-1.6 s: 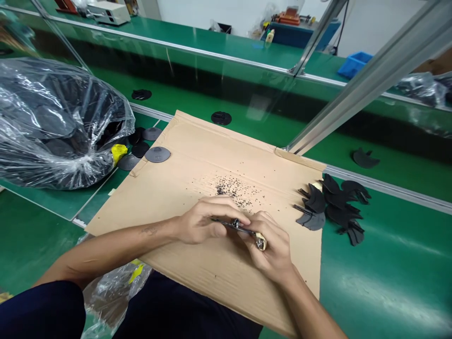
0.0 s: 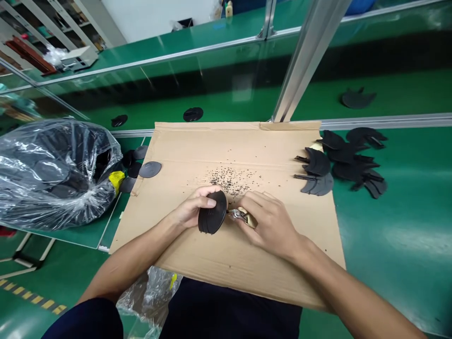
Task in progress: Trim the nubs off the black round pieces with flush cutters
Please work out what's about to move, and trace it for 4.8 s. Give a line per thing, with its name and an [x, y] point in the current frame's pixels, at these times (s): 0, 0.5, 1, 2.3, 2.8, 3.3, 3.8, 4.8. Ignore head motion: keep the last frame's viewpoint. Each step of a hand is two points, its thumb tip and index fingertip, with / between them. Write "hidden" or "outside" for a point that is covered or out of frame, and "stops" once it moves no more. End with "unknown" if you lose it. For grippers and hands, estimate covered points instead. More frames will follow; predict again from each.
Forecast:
flush cutters: [242, 217] [241, 213] [248, 205] [236, 205] [234, 204] [237, 203] [246, 194] [257, 201]
black round layered piece: [213, 212] [214, 210] [219, 204] [224, 200] [224, 200] [226, 198] [229, 217] [204, 206]
left hand: [216, 201]/[219, 202] [220, 200]/[221, 201] [222, 194]/[224, 191] [224, 195]/[221, 186] [225, 197]/[221, 190] [224, 192]/[220, 185] [229, 208]/[237, 187] [226, 200]/[228, 192]
right hand: [234, 211]/[237, 215] [237, 209]/[239, 213] [249, 203]/[246, 209] [240, 206]/[239, 202] [242, 205]/[239, 202] [245, 202]/[242, 201] [254, 197]/[252, 196] [238, 201]/[241, 197]

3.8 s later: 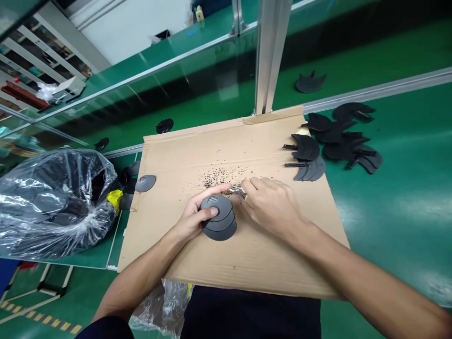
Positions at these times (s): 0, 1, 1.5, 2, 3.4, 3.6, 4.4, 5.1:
flush cutters: [239, 191] [245, 196] [244, 207] [245, 210] [239, 210] [234, 213] [243, 202] [247, 196]
black round layered piece: [218, 217] [227, 203] [230, 194] [232, 190] [202, 125] [220, 109] [186, 125] [186, 125]
black crescent piece with stem: [310, 83] [310, 83] [310, 83] [310, 83] [310, 83] [310, 83] [310, 57] [207, 190]
left hand: [221, 208]/[227, 186] [215, 201]/[218, 192] [207, 196]/[212, 195] [207, 184]/[208, 185] [201, 113]/[199, 113] [236, 107]/[232, 105] [273, 86]/[265, 89] [214, 179]/[225, 181]
right hand: [247, 193]/[245, 192] [227, 199]/[230, 195] [236, 199]/[231, 202] [240, 198]/[233, 201] [241, 208]/[242, 205] [238, 203]/[234, 198] [246, 194]/[246, 191] [248, 185]/[233, 176]

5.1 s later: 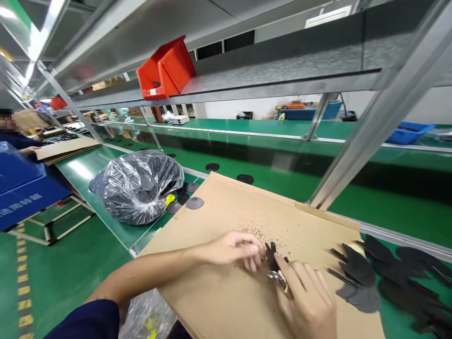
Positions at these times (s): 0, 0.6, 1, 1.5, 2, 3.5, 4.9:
flush cutters: [280, 280] [307, 287] [294, 285] [283, 288] [290, 286] [296, 274] [277, 299]
dark oval plastic disc: [194, 202] [216, 215] [244, 264] [237, 251] [235, 246] [239, 235] [238, 266]
black crescent piece with stem: [273, 256] [288, 265] [276, 268] [265, 260] [255, 255] [268, 270] [258, 275]
left hand: [260, 245]/[260, 251] [221, 217]/[223, 212] [259, 261]/[260, 258] [247, 239]/[250, 243] [249, 243]/[249, 246] [241, 237]/[242, 223] [252, 275]/[259, 251]
right hand: [284, 270]/[273, 252] [284, 264]/[282, 268] [270, 267]/[270, 269] [277, 273]/[265, 262] [270, 269]/[267, 253] [273, 258]/[274, 263] [263, 277]/[259, 276]

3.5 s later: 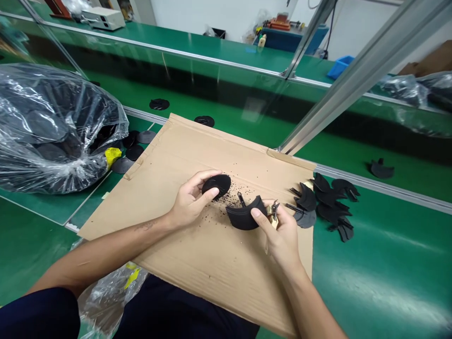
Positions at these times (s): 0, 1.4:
flush cutters: [273, 216] [254, 239]
dark oval plastic disc: [216, 186] [212, 214]
black crescent piece with stem: [246, 215] [235, 221]
left hand: [219, 189]/[219, 173] [230, 223]/[240, 202]
right hand: [253, 205]/[252, 208] [241, 221]/[238, 223]

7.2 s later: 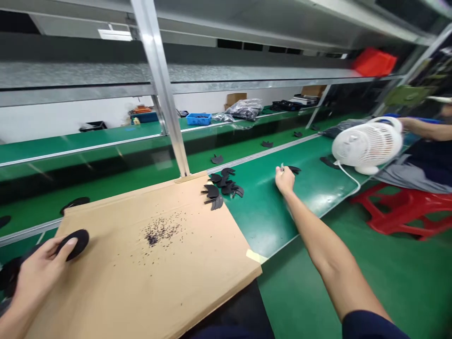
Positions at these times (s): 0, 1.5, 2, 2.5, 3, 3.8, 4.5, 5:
flush cutters: [282, 169] [178, 207] [190, 190] [202, 162] [213, 139] [187, 205] [181, 212] [180, 221]
dark oval plastic disc: [73, 244] [168, 205] [164, 204] [114, 215] [120, 211] [156, 229] stops
black crescent piece with stem: [217, 159] [217, 159] [217, 159] [217, 159] [202, 144] [178, 223] [174, 226] [175, 228]
left hand: [76, 234]/[74, 239] [174, 205]/[176, 198] [169, 202]/[167, 201] [119, 211]/[116, 211] [123, 208]/[126, 205] [163, 228]/[164, 217] [158, 225]/[152, 222] [159, 225]/[154, 222]
right hand: [268, 168]/[272, 167] [179, 208]/[174, 205] [187, 188]/[182, 189] unknown

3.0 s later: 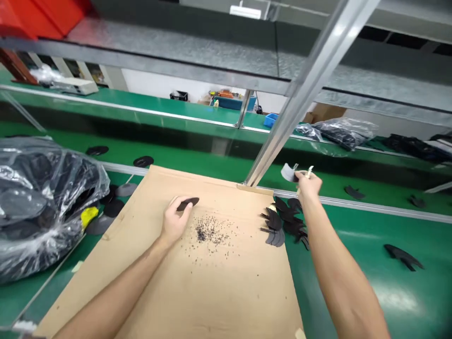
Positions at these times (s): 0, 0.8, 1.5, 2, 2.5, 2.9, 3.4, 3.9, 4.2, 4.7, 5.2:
flush cutters: [308, 173] [252, 242] [245, 249] [241, 258] [240, 259] [243, 263] [241, 261] [242, 258] [241, 258] [241, 261] [241, 264]
dark oval plastic disc: [187, 203] [214, 249] [212, 249] [213, 251] [214, 257] [213, 252] [211, 251] [211, 250] [216, 255] [217, 257] [208, 260]
black crescent piece with stem: [289, 172] [232, 250] [228, 253] [227, 254] [228, 257] [229, 255] [228, 254] [228, 251] [229, 253] [230, 255] [228, 259]
left hand: [191, 202]/[193, 200] [220, 252]/[225, 241] [216, 246]/[212, 238] [219, 248]/[215, 242] [221, 253]/[218, 247] [223, 255]/[226, 243] [220, 253]/[224, 247] [218, 248]/[219, 243] [219, 250]/[223, 242] [220, 254]/[223, 242] [224, 264]/[229, 252]
right hand: [296, 165]/[294, 172] [236, 237]/[238, 241] [231, 244]/[229, 248] [222, 255]/[225, 252] [220, 258]/[223, 256] [224, 257]/[223, 253] [224, 257]/[223, 254] [225, 254]/[226, 253] [224, 254]/[225, 254] [224, 256]/[223, 257] [225, 258]/[222, 258]

